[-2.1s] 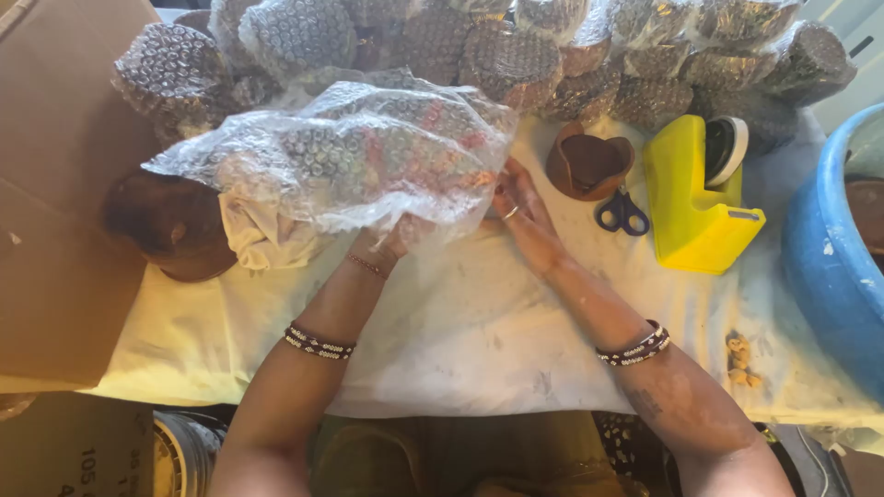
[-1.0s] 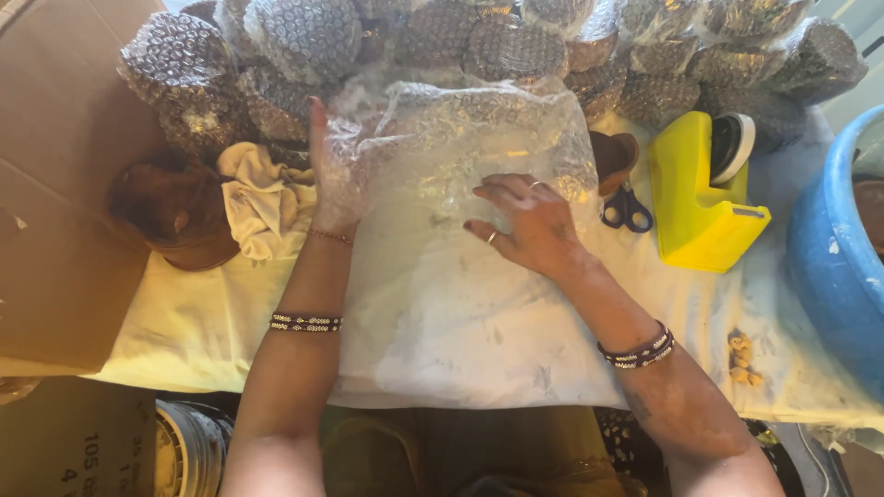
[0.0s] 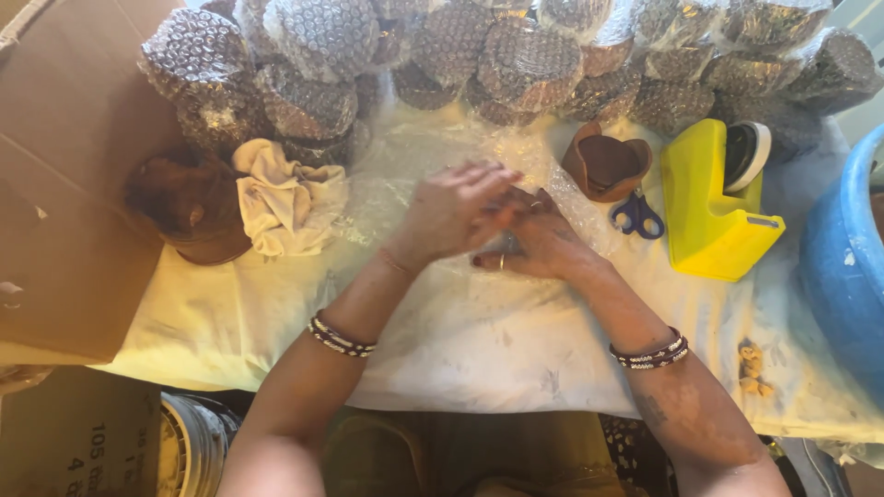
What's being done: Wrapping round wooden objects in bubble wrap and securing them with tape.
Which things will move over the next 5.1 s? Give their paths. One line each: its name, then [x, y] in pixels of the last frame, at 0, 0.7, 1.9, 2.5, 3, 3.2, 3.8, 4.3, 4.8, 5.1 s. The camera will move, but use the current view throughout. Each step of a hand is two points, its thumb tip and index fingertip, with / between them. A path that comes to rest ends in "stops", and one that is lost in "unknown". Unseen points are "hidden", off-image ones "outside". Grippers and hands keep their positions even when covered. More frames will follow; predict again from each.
clear bubble wrap sheet: [463, 186] [475, 196] [486, 205] [486, 207] [486, 207] [492, 208] [503, 207] [506, 205] [514, 193] [499, 198]
round brown wooden holder: [606, 163] [606, 163] [584, 170] [621, 136] [528, 183] [487, 156] [488, 169] stops
left hand: [503, 200]/[506, 173] [472, 192]/[461, 150] [496, 250]/[504, 200] [506, 212]/[511, 182] [493, 196]/[492, 152] [461, 173]/[451, 140] [466, 183]/[443, 149] stops
right hand: [479, 265]/[478, 210] [535, 184]/[540, 164] [601, 165]/[609, 167] [657, 133]/[658, 121] [580, 157]/[570, 155] [591, 166]/[593, 158] [562, 183]/[543, 166] [562, 197]/[563, 157] [605, 159]/[608, 141] [541, 226]/[534, 206]

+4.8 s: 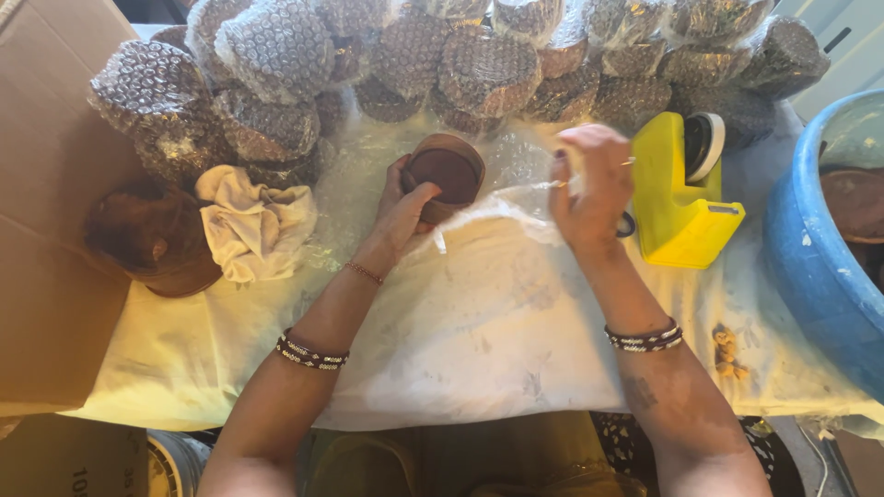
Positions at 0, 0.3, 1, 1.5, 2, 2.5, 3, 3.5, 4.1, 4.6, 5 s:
clear bubble wrap sheet: [477, 196] [466, 201] [452, 203] [452, 203] [457, 211] [477, 204] [475, 199] [478, 199] [520, 187] [535, 188] [531, 197]
round brown wooden holder: [443, 175] [444, 175] [463, 184] [514, 169] [514, 162] [480, 205] [488, 209] [493, 211] [501, 209] [509, 206] [498, 211]
left hand: [433, 189]/[410, 158] [436, 187]/[411, 153] [447, 200]/[434, 150] [468, 201]/[448, 167] [500, 260]/[499, 248] [428, 167]/[424, 178] [383, 164]/[366, 144] [387, 231]/[349, 196] [536, 180]/[529, 147] [526, 161]/[505, 150] [427, 108]/[401, 101]
right hand: [562, 156]/[562, 139] [511, 225]/[502, 207] [512, 168]/[526, 137] [519, 169]/[539, 142] [536, 181]/[536, 137] [475, 251]/[470, 196] [476, 231]/[477, 184] [482, 232]/[482, 179] [578, 147]/[521, 135] [512, 192]/[513, 172] [507, 192]/[505, 180]

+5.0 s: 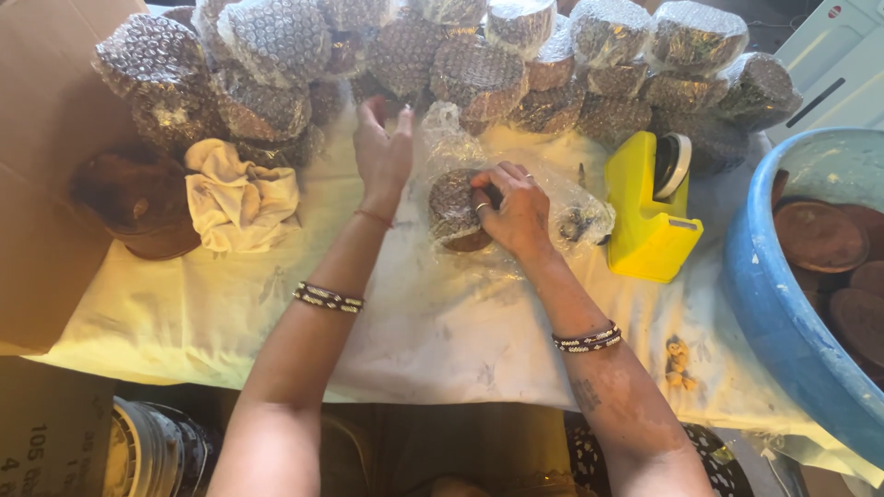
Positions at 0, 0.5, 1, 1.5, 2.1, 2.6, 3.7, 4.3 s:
clear bubble wrap sheet: [500, 200] [504, 195] [501, 202] [509, 211] [520, 211] [512, 215] [507, 204] [513, 204]
round brown wooden holder: [466, 210] [469, 209] [469, 214] [469, 214] [486, 219] [479, 216] stops
left hand: [411, 110]/[389, 101] [471, 123]/[461, 112] [479, 148]/[480, 140] [494, 159]/[484, 140] [517, 208]/[494, 134] [517, 191]/[508, 162] [510, 189]/[506, 186] [509, 194]/[506, 188]
right hand: [479, 194]/[477, 183] [481, 196]/[479, 184] [487, 175]/[497, 164] [512, 165]/[515, 156] [550, 155]/[548, 162] [537, 160]/[529, 169] [557, 237]/[553, 226] [564, 213]/[571, 197]

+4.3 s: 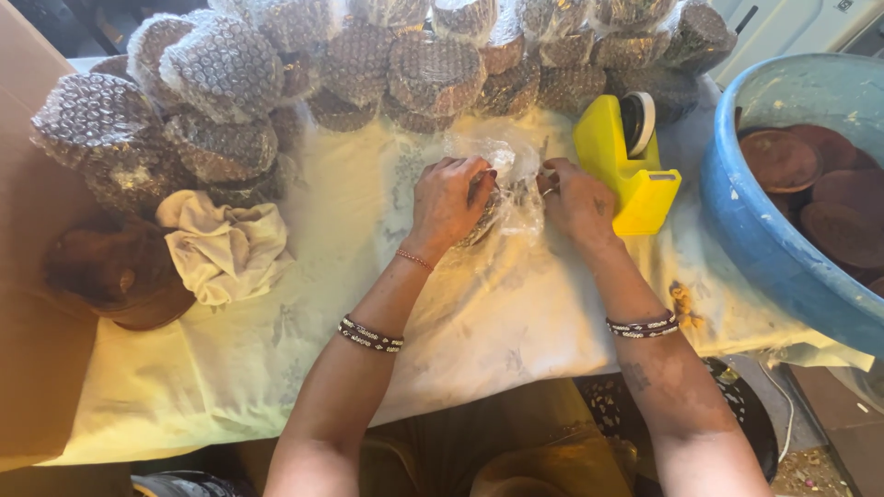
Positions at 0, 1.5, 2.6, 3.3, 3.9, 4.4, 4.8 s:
clear bubble wrap sheet: [495, 188] [481, 177] [469, 213] [463, 216] [466, 214] [467, 223] [461, 227]
round brown wooden holder: [464, 208] [460, 206] [415, 211] stops
blue-handled scissors: hidden hidden [540, 168] [539, 172] [538, 169] [532, 164] [557, 178]
left hand: [490, 179]/[487, 174] [467, 175]/[436, 138] [454, 143]/[448, 148] [450, 160]/[450, 141] [451, 154]/[442, 124] [461, 176]/[477, 154] [468, 180]/[472, 166]
right hand: [544, 186]/[547, 170] [524, 185]/[525, 177] [543, 179]/[550, 174] [542, 190]/[558, 180] [547, 190]/[557, 170] [541, 162]/[543, 143] [484, 166]/[483, 157]

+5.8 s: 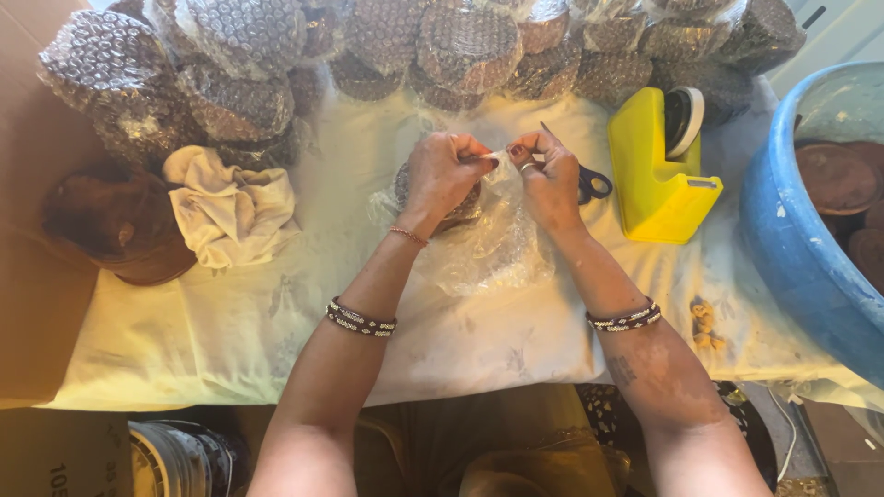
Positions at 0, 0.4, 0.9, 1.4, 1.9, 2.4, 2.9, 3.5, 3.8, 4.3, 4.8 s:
clear bubble wrap sheet: [481, 214] [481, 216] [480, 209] [472, 180] [468, 180] [444, 175] stops
blue-handled scissors: [584, 177] [575, 174] [567, 172] [573, 156] [588, 118] [494, 174] [470, 186] stops
left hand: [492, 164]/[486, 158] [498, 163]/[496, 150] [476, 129]/[472, 131] [479, 135]/[476, 122] [479, 133]/[474, 121] [427, 105]/[424, 111] [416, 105]/[417, 112] [448, 114]/[423, 120] [429, 110]/[417, 107] [431, 109]/[426, 105] [404, 106]/[386, 92]
right hand: [515, 149]/[513, 150] [556, 128]/[544, 125] [567, 189]/[584, 171] [568, 172]/[580, 164] [568, 143]/[579, 106] [534, 182]/[469, 199] [501, 188]/[455, 214] [499, 188]/[461, 211] [498, 187]/[460, 210] [491, 195]/[456, 216] [490, 196]/[456, 217]

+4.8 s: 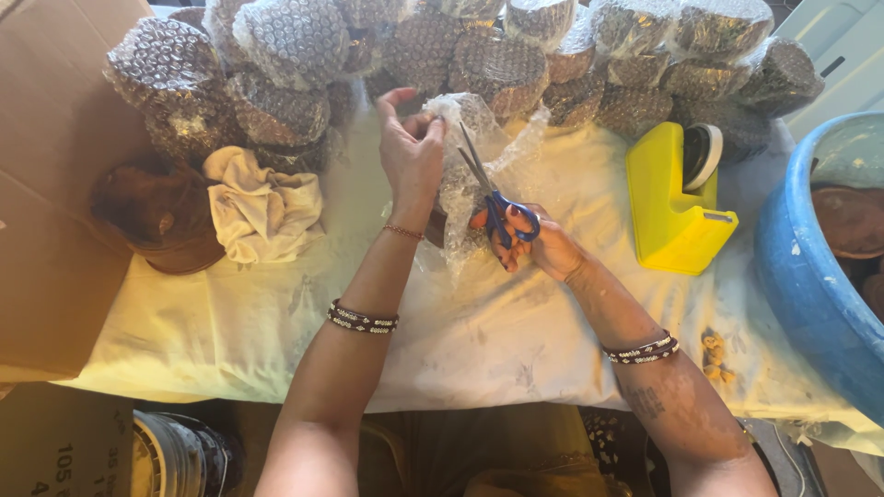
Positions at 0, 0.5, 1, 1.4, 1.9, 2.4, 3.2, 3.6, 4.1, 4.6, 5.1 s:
blue-handled scissors: [493, 195] [495, 195] [497, 193] [500, 190] [496, 190] [499, 190] [498, 191] [500, 194] [505, 187] [502, 187] [510, 181]
left hand: [437, 115]/[421, 101] [445, 120]/[451, 118] [454, 122]/[455, 115] [468, 138]/[467, 134] [465, 138]/[465, 134] [466, 146]/[469, 143] [455, 117]/[456, 120] [445, 117]/[443, 113] [464, 137]/[465, 128] [469, 143]/[468, 135] [450, 117]/[456, 102]
right hand: [514, 206]/[478, 225] [516, 204]/[479, 224] [517, 202]/[481, 221] [521, 198]/[485, 217] [509, 210]/[486, 220] [515, 211]/[487, 219] [515, 209]/[485, 220] [516, 209]/[486, 225] [523, 200]/[491, 215] [512, 209]/[491, 216] [521, 206]/[497, 211]

